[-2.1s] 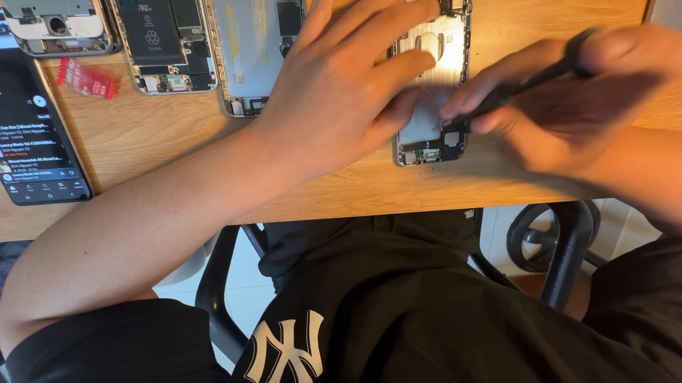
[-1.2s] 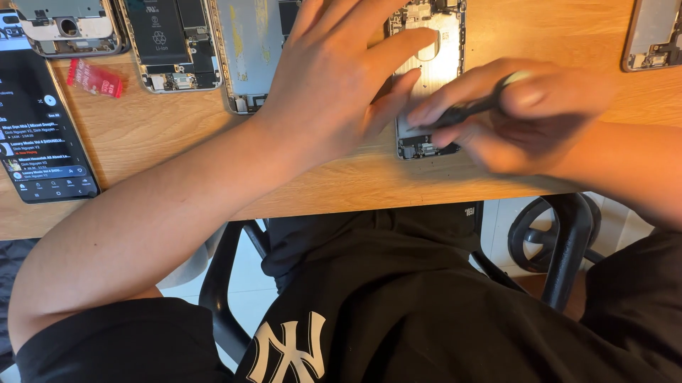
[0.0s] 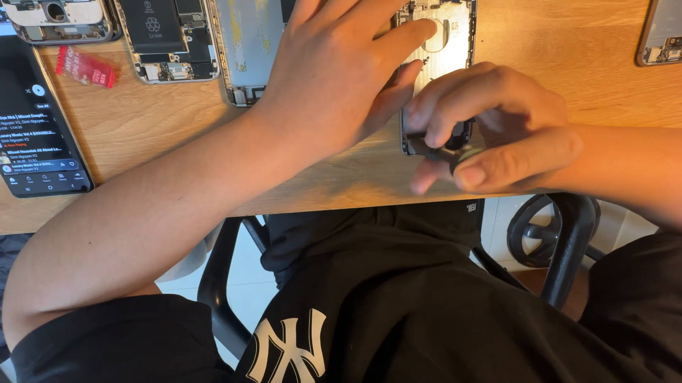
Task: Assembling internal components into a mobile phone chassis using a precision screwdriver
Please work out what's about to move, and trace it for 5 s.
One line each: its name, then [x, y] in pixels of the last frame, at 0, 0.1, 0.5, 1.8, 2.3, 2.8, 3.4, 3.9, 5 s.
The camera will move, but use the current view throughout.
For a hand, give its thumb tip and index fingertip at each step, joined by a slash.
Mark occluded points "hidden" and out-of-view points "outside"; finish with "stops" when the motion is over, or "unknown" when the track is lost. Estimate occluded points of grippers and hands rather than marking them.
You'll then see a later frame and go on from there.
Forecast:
black precision screwdriver: [440, 153] [447, 152] [445, 156] [441, 126] [520, 10] [530, 78] [456, 133] [450, 170] [455, 160]
left hand: [405, 61]/[422, 31] [404, 58]/[422, 32] [406, 60]/[420, 32] [405, 62]/[419, 34] [427, 77]/[424, 55] [429, 65]/[414, 65] [404, 62]/[414, 56] [403, 52]/[414, 55] [344, 379]/outside
right hand: [424, 185]/[460, 172] [446, 168]/[453, 170] [446, 186]/[461, 178] [452, 140]/[413, 128] [524, 19]/outside [493, 85]/[604, 16] [445, 148]/[470, 144] [454, 207]/[453, 199] [461, 177]/[481, 178]

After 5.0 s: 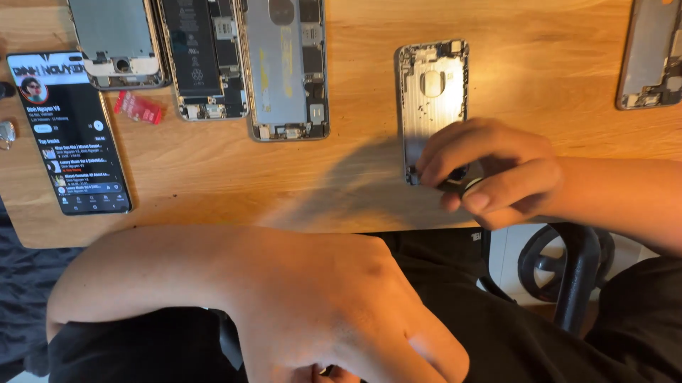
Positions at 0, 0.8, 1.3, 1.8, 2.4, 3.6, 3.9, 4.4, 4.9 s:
black precision screwdriver: [450, 186] [453, 192] [496, 112] [548, 102] [471, 162] [468, 190] [470, 178] [466, 180] [461, 172]
left hand: [349, 377]/outside [388, 96]/[417, 95] [396, 120]/[416, 121] [439, 121]/[428, 109] [426, 132]/[437, 76] [422, 134]/[430, 80] [416, 130]/[432, 79] [422, 131]/[432, 78] [422, 131]/[433, 82]
right hand: [457, 202]/[472, 202] [465, 205]/[463, 206] [470, 147]/[479, 79] [516, 100]/[475, 110] [465, 182]/[487, 169] [488, 213]/[436, 181] [489, 203]/[488, 193] [474, 196]/[487, 193] [449, 196]/[481, 180]

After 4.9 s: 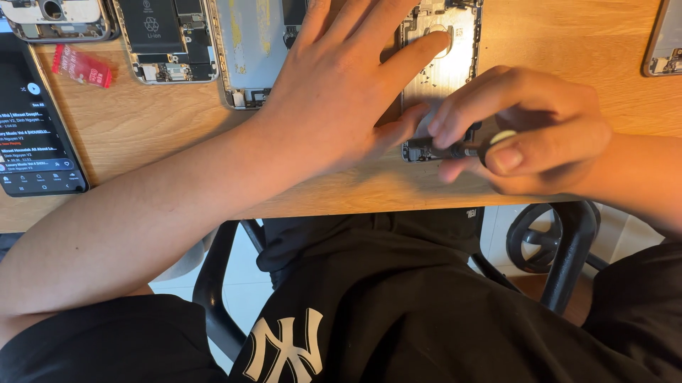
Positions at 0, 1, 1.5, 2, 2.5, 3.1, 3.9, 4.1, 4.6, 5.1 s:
black precision screwdriver: [469, 151] [473, 122] [472, 147] [541, 62] [544, 86] [492, 153] [491, 185] [488, 179] [485, 172] [482, 174]
left hand: [424, 100]/[439, 40] [423, 103]/[437, 39] [423, 99]/[438, 37] [426, 107]/[430, 81] [440, 93]/[431, 78] [430, 125]/[447, 64] [424, 127]/[440, 65] [424, 124]/[442, 63] stops
right hand: [453, 178]/[496, 162] [458, 160]/[496, 118] [481, 153]/[497, 162] [497, 95]/[472, 90] [537, 124]/[479, 133] [523, 177]/[450, 151] [513, 228]/[463, 187] [515, 223]/[486, 187] [498, 206]/[488, 174] [503, 205]/[460, 171]

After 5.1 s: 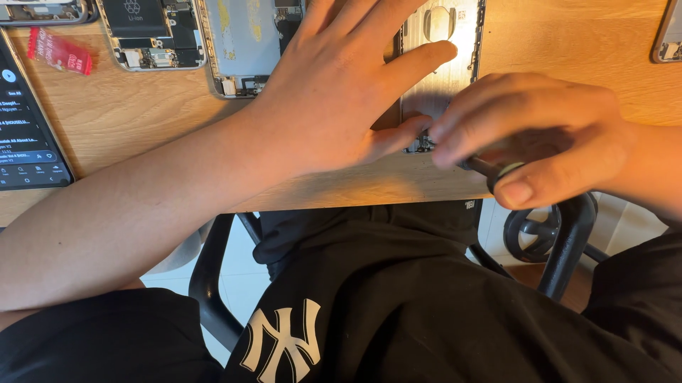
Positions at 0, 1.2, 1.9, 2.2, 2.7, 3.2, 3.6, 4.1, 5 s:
black precision screwdriver: [483, 167] [546, 89] [507, 138] [509, 142] [505, 169] [500, 167] [498, 165] [504, 166] [553, 68]
left hand: [426, 117]/[448, 48] [428, 76]/[442, 50] [414, 65]/[433, 52] [414, 66]/[432, 52] [411, 70]/[433, 52] [415, 72]/[434, 50] [415, 70]/[433, 50] [414, 71]/[434, 50] [431, 96]/[437, 81]
right hand: [503, 198]/[460, 163] [497, 126]/[601, 56] [543, 159]/[465, 141] [544, 169]/[464, 145] [535, 210]/[487, 189] [499, 202]/[533, 203] [513, 199]/[527, 199] [535, 198]/[530, 202] [492, 107]/[470, 100]

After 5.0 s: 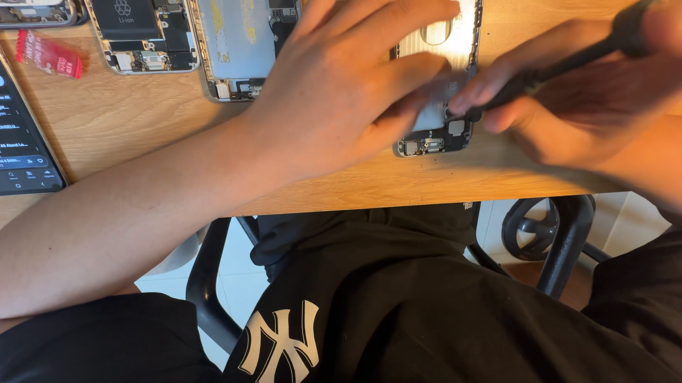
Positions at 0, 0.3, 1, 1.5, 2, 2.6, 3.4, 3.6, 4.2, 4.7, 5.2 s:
black precision screwdriver: [554, 68] [567, 43] [495, 147] [486, 176] [486, 180] [479, 193] [490, 136] [540, 50] [545, 99] [514, 130] [507, 157]
open silver phone chassis: [436, 67] [439, 67] [439, 64] [438, 63] [439, 65] [439, 64] [439, 56] [435, 50] stops
left hand: [431, 96]/[438, 81] [448, 98]/[446, 92] [416, 102]/[440, 78] [418, 93]/[436, 81] [414, 95]/[438, 78] [415, 98]/[440, 76] [412, 95]/[438, 72] [421, 83]/[432, 64] [431, 69]/[437, 46] [415, 68]/[429, 53] [418, 66]/[431, 48]
right hand: [493, 107]/[471, 100] [502, 84]/[490, 64] [531, 169]/[448, 150] [518, 219]/[465, 154] [494, 216]/[515, 218] [493, 235]/[498, 230] [480, 153]/[519, 146] [500, 102]/[511, 52] [499, 119]/[613, 78] [534, 158]/[470, 131] [501, 186]/[535, 186]

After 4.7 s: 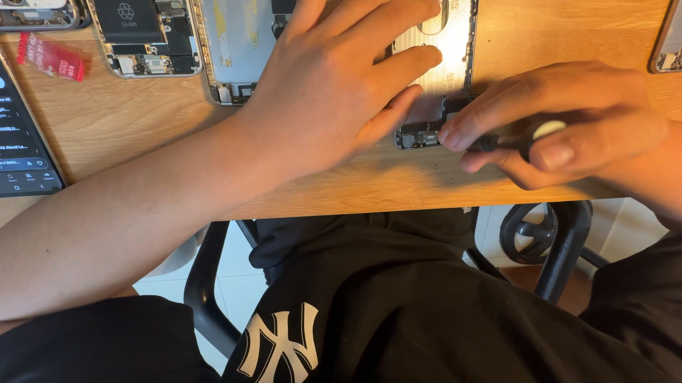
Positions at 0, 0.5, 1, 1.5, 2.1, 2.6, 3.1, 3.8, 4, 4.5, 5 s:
black precision screwdriver: [508, 139] [501, 166] [501, 167] [503, 157] [530, 99] [549, 32] [475, 137] [474, 166] [469, 173] [473, 164] [474, 169]
left hand: [412, 77]/[425, 64] [415, 76]/[428, 59] [414, 77]/[426, 60] [415, 78]/[429, 59] [419, 84]/[433, 63] [439, 86]/[434, 80] [407, 63]/[423, 54] [403, 66]/[412, 59] [400, 69]/[409, 62] [400, 70]/[412, 59] [397, 65]/[413, 57]
right hand: [527, 167]/[466, 139] [496, 194]/[528, 195] [486, 205]/[533, 194] [489, 181]/[534, 180] [494, 134]/[492, 82] [493, 81]/[490, 73] [457, 165]/[500, 138] [480, 192]/[488, 194] [447, 200]/[495, 201] [483, 190]/[499, 184] [500, 198]/[500, 198]

